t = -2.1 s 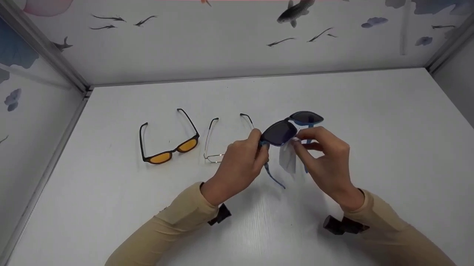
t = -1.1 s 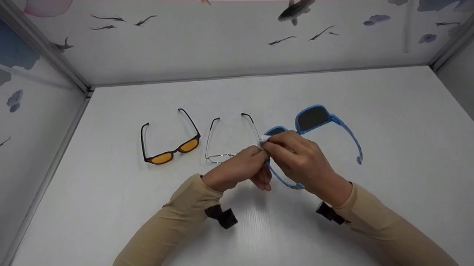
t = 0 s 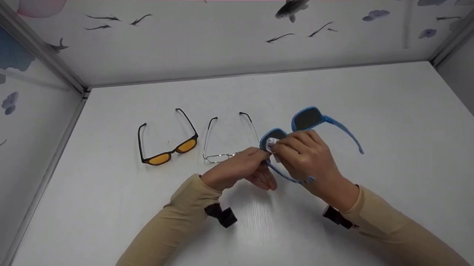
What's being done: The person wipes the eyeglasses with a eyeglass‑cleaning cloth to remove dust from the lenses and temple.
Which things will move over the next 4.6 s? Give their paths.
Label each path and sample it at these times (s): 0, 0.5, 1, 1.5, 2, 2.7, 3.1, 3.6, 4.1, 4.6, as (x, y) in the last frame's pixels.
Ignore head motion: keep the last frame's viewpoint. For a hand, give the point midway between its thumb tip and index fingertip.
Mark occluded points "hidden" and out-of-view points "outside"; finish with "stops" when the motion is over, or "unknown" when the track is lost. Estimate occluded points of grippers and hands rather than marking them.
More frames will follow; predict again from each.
blue-framed sunglasses: (292, 132) (296, 129) (295, 123) (295, 122) (297, 121) (302, 118) (308, 108) (304, 110) (298, 103) (282, 91)
white cleaning cloth: (272, 145) (277, 137) (272, 130) (273, 130) (277, 127) (281, 114) (285, 107) (275, 113) (282, 109) (292, 121)
left hand: (277, 165) (273, 158) (273, 148) (273, 149) (274, 148) (274, 133) (278, 125) (275, 125) (273, 124) (262, 118)
right hand: (278, 146) (281, 142) (277, 133) (276, 135) (282, 130) (282, 119) (288, 110) (283, 115) (287, 113) (294, 116)

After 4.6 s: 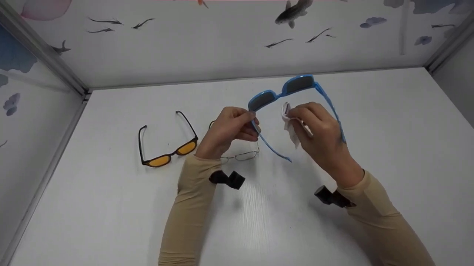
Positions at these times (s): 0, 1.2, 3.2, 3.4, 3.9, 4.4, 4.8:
blue-framed sunglasses: (281, 95) (302, 113) (302, 114) (300, 114) (300, 113) (301, 114) (280, 109)
white cleaning cloth: (291, 125) (322, 96) (325, 106) (311, 116) (317, 103) (325, 101) (305, 130)
left hand: (261, 121) (297, 147) (288, 146) (286, 145) (287, 145) (286, 145) (263, 138)
right hand: (292, 120) (323, 97) (328, 103) (317, 108) (321, 100) (331, 99) (316, 118)

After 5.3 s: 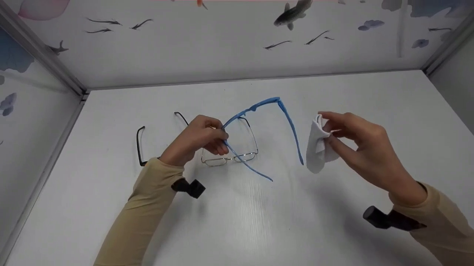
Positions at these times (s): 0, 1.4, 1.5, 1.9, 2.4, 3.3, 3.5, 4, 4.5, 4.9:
blue-framed sunglasses: (250, 110) (277, 133) (276, 133) (268, 117) (254, 107) (272, 131) (270, 128) (250, 112) (250, 113) (261, 126)
white cleaning cloth: (318, 144) (315, 131) (314, 132) (309, 140) (308, 153) (314, 130) (312, 134) (308, 172) (295, 169) (301, 158)
left hand: (232, 138) (255, 159) (255, 158) (249, 146) (239, 135) (249, 155) (248, 153) (233, 139) (233, 140) (238, 149)
right hand: (325, 131) (322, 129) (322, 129) (315, 142) (312, 160) (323, 129) (323, 132) (317, 169) (306, 167) (310, 156)

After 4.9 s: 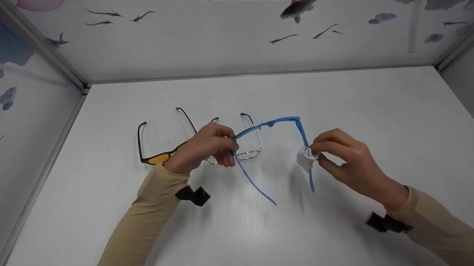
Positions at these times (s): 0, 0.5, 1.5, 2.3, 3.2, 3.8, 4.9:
blue-framed sunglasses: (266, 124) (272, 136) (262, 127) (272, 139) (261, 122) (281, 132) (288, 133)
white cleaning cloth: (307, 158) (302, 147) (304, 188) (301, 155) (291, 186) (272, 182) (273, 168)
left hand: (242, 148) (246, 155) (239, 148) (246, 158) (242, 147) (260, 156) (267, 155)
right hand: (316, 156) (312, 146) (310, 186) (310, 162) (303, 185) (283, 178) (277, 167)

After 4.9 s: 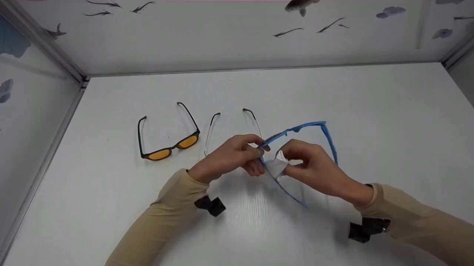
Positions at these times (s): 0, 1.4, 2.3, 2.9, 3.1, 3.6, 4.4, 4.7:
blue-framed sunglasses: (292, 130) (286, 124) (265, 123) (270, 126) (280, 131) (294, 146) (286, 144) (284, 141)
white cleaning cloth: (276, 166) (267, 152) (290, 195) (282, 187) (277, 182) (273, 176) (283, 199) (291, 203)
left hand: (270, 153) (267, 149) (247, 145) (255, 148) (262, 153) (271, 163) (264, 160) (263, 158)
right hand: (280, 165) (274, 150) (300, 188) (286, 184) (282, 181) (277, 175) (294, 198) (302, 207)

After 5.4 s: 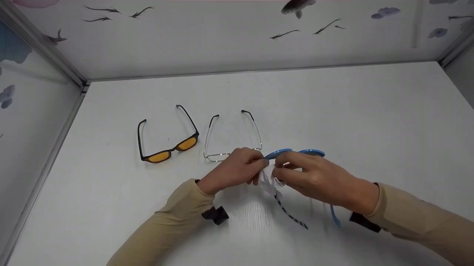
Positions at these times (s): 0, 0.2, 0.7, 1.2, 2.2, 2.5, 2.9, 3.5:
blue-framed sunglasses: (295, 153) (292, 156) (277, 137) (255, 103) (295, 98) (303, 128) (301, 142) (302, 145)
white cleaning cloth: (270, 181) (272, 185) (288, 202) (311, 159) (338, 133) (339, 136) (338, 138) (338, 143)
left hand: (269, 167) (268, 169) (257, 154) (240, 123) (272, 119) (277, 129) (277, 136) (273, 137)
right hand: (282, 178) (283, 190) (300, 206) (322, 162) (357, 133) (358, 137) (356, 137) (353, 140)

